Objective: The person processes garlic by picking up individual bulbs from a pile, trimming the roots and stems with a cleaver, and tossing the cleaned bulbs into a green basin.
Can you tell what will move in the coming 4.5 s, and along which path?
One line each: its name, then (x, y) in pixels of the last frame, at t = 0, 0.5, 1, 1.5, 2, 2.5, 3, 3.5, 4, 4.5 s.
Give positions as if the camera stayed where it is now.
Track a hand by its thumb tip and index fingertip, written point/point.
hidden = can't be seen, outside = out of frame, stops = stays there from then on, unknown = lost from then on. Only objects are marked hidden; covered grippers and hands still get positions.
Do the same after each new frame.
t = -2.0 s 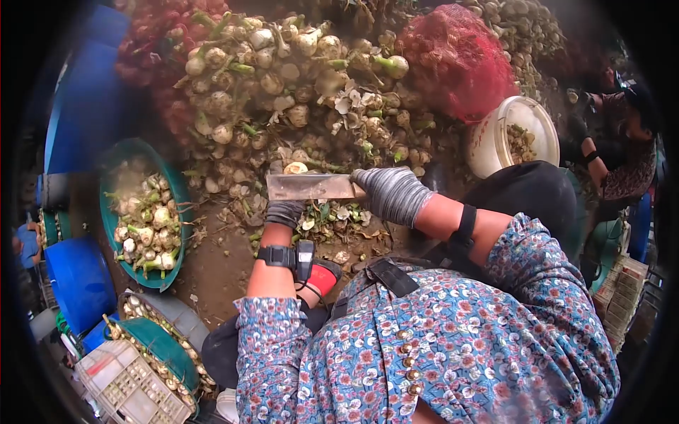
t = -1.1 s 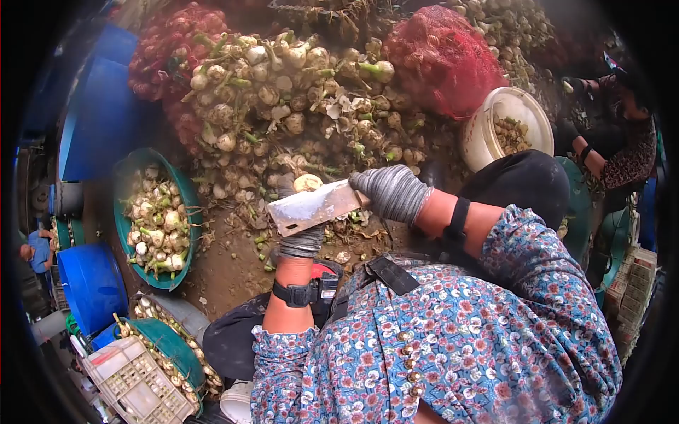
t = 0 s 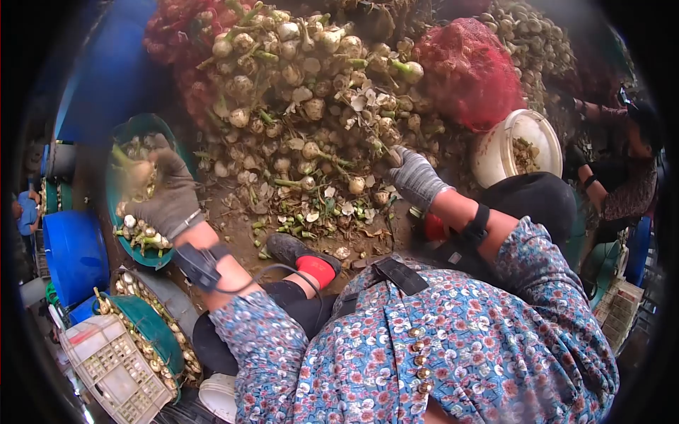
steel cleaver: (371, 139) (352, 132) (333, 152) (327, 196) (310, 204) (314, 223) (333, 207) (367, 123) (316, 184) (337, 139)
garlic bulb: hidden (300, 149) (303, 147) (302, 162) (302, 180) (313, 186) (332, 189) (366, 184) (315, 170) hidden
left hand: (138, 178)/(172, 137) (319, 152)/(299, 156) (315, 161)/(309, 152) (328, 193)/(325, 184) (331, 202)/(329, 190) (329, 211)/(317, 197) (358, 213)/(325, 180) (346, 187)/(343, 173) (324, 198)/(323, 181) (253, 156)/(248, 156)
right hand: (383, 170)/(388, 162) (371, 172)/(382, 166) (375, 182)/(375, 162) (373, 203)/(363, 181) (353, 213)/(344, 192) (377, 217)/(371, 203) (389, 191)/(386, 178) (371, 195)/(364, 183) (366, 206)/(368, 183) (366, 177)/(377, 168)

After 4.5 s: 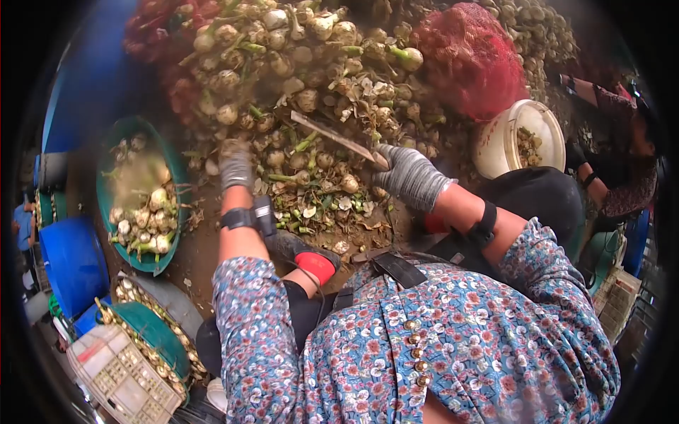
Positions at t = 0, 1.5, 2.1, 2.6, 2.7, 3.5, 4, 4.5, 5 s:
steel cleaver: (333, 137) (393, 112) (344, 146) (351, 130) (354, 123) (334, 144) (332, 161) (388, 126) (396, 97)
garlic bulb: hidden (363, 212) (352, 185) (204, 184) (148, 180) hidden hidden hidden hidden
garlic bulb: hidden hidden hidden hidden hidden (302, 160) (337, 142) (343, 165) (359, 166)
left hand: (244, 154)/(239, 153) (391, 230)/(361, 185) (348, 179)/(356, 169) (174, 180)/(174, 155) (143, 183)/(143, 161) (304, 169)/(301, 159) (330, 179)/(339, 161) (339, 192)/(326, 169) (378, 192)/(369, 157)
right hand: (366, 178)/(377, 167) (417, 151)/(421, 143) (378, 220)/(372, 180) (387, 171)/(396, 162) (388, 164)/(395, 155) (378, 172)/(377, 150) (391, 186)/(389, 165) (398, 158)/(402, 154) (396, 152)/(398, 171)

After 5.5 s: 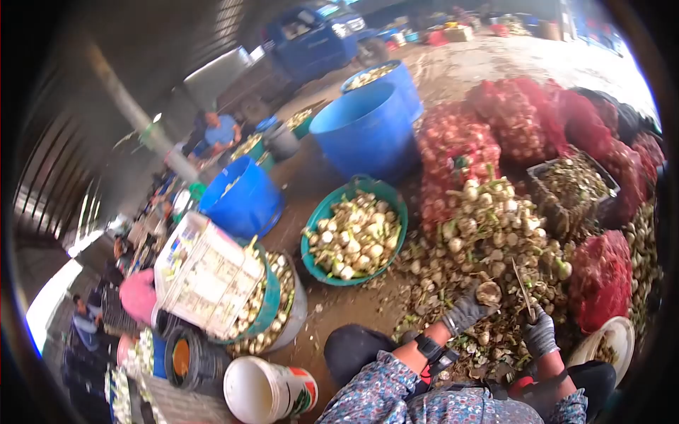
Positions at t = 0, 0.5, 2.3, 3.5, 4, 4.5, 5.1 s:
steel cleaver: (522, 287) (482, 314) (516, 279) (481, 323) (529, 299) (478, 322) (519, 301)
garlic bulb: hidden hidden (478, 305) (489, 312) (491, 315) (485, 309) (485, 316)
left hand: (487, 295)/(492, 285) (483, 322)/(487, 314) (435, 256)/(437, 245) (490, 327)/(490, 304) (495, 330)/(497, 301) (484, 325)/(486, 301) (488, 331)/(492, 303)
right hand: (522, 319)/(523, 311) (500, 330)/(506, 321) (519, 309)/(525, 305) (509, 344)/(509, 335) (531, 328)/(534, 326) (507, 341)/(507, 332) (522, 329)/(527, 326)

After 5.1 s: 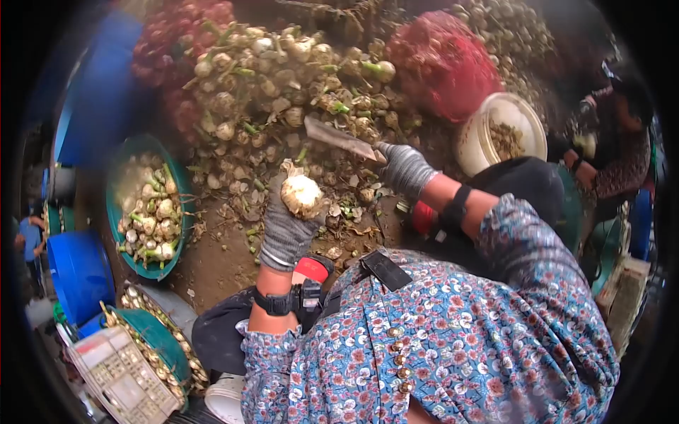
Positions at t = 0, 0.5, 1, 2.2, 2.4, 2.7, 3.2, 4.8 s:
steel cleaver: (341, 139) (309, 138) (336, 132) (292, 177) (289, 195) (298, 207) (304, 200) (314, 125)
garlic bulb: (301, 195) (325, 190) (212, 189) hidden hidden hidden hidden hidden
garlic bulb: hidden hidden hidden hidden (297, 172) (302, 179) (307, 179) (324, 182)
left hand: (322, 208)/(296, 175) (321, 181)/(326, 168) (214, 189)/(204, 178) (318, 193)/(315, 178) (312, 197)/(309, 180) (316, 205)/(310, 184) (329, 194)/(317, 174) (315, 182)/(310, 168)
right hand: (371, 168)/(375, 160) (326, 200)/(322, 177) (363, 166)/(369, 157) (339, 190)/(331, 166) (344, 196)/(343, 182) (361, 202)/(354, 192) (367, 194)/(359, 189) (327, 190)/(328, 167)

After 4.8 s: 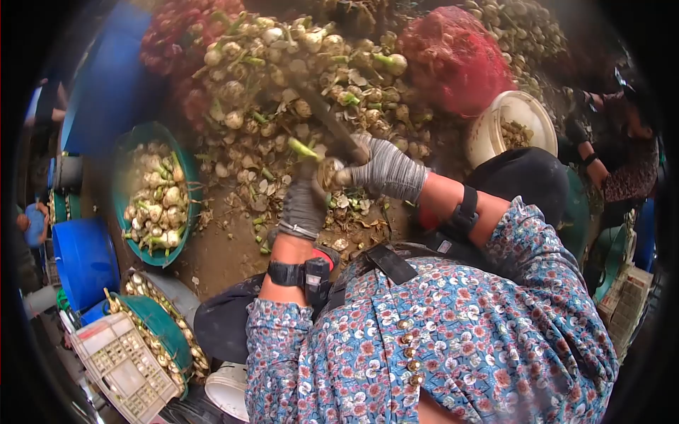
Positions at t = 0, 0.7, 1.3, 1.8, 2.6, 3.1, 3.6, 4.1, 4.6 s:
steel cleaver: (324, 114) (326, 114) (331, 120) (305, 152) (364, 117) (334, 121) (338, 124) (337, 116) (361, 78)
garlic bulb: hidden hidden hidden (299, 144) (324, 183) (337, 171) (200, 185) hidden hidden
left hand: (324, 172)/(319, 158) (211, 165)/(217, 156) (321, 175)/(308, 172) (312, 166)/(303, 148) (347, 199)/(320, 159) (320, 167)/(319, 154) (182, 177)/(192, 171) (312, 159)/(305, 154) (347, 164)/(339, 143)
right hand: (335, 179)/(337, 157) (356, 150)/(366, 142) (364, 149)/(370, 138) (356, 173)/(358, 156) (390, 151)/(393, 145) (345, 182)/(345, 155) (371, 159)/(378, 149) (371, 146)/(373, 130) (356, 119)/(358, 116)

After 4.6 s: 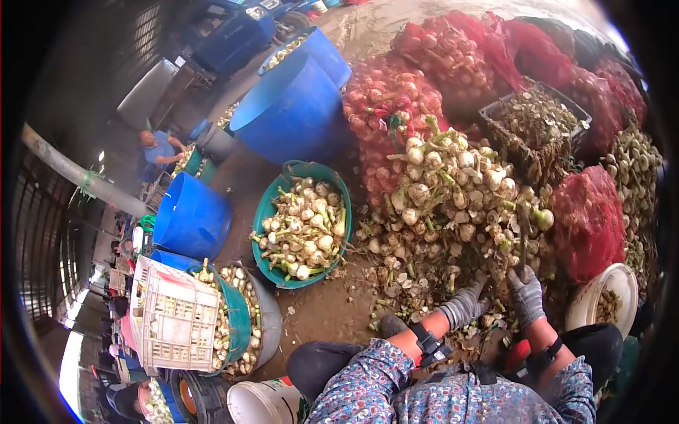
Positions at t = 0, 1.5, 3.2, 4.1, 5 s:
steel cleaver: (523, 238) (477, 287) (477, 274) (502, 276) (509, 259)
garlic bulb: (495, 278) (442, 277) hidden hidden hidden
garlic bulb: hidden hidden (470, 261) (474, 303) (484, 294)
left hand: (484, 299)/(486, 280) (452, 281)/(444, 264) (466, 289)/(476, 272) (479, 319)/(478, 290) (469, 301)/(470, 281)
right hand: (508, 271)/(509, 267) (492, 319)/(501, 308) (497, 303)/(503, 294) (515, 309)/(517, 299) (486, 304)/(493, 298)

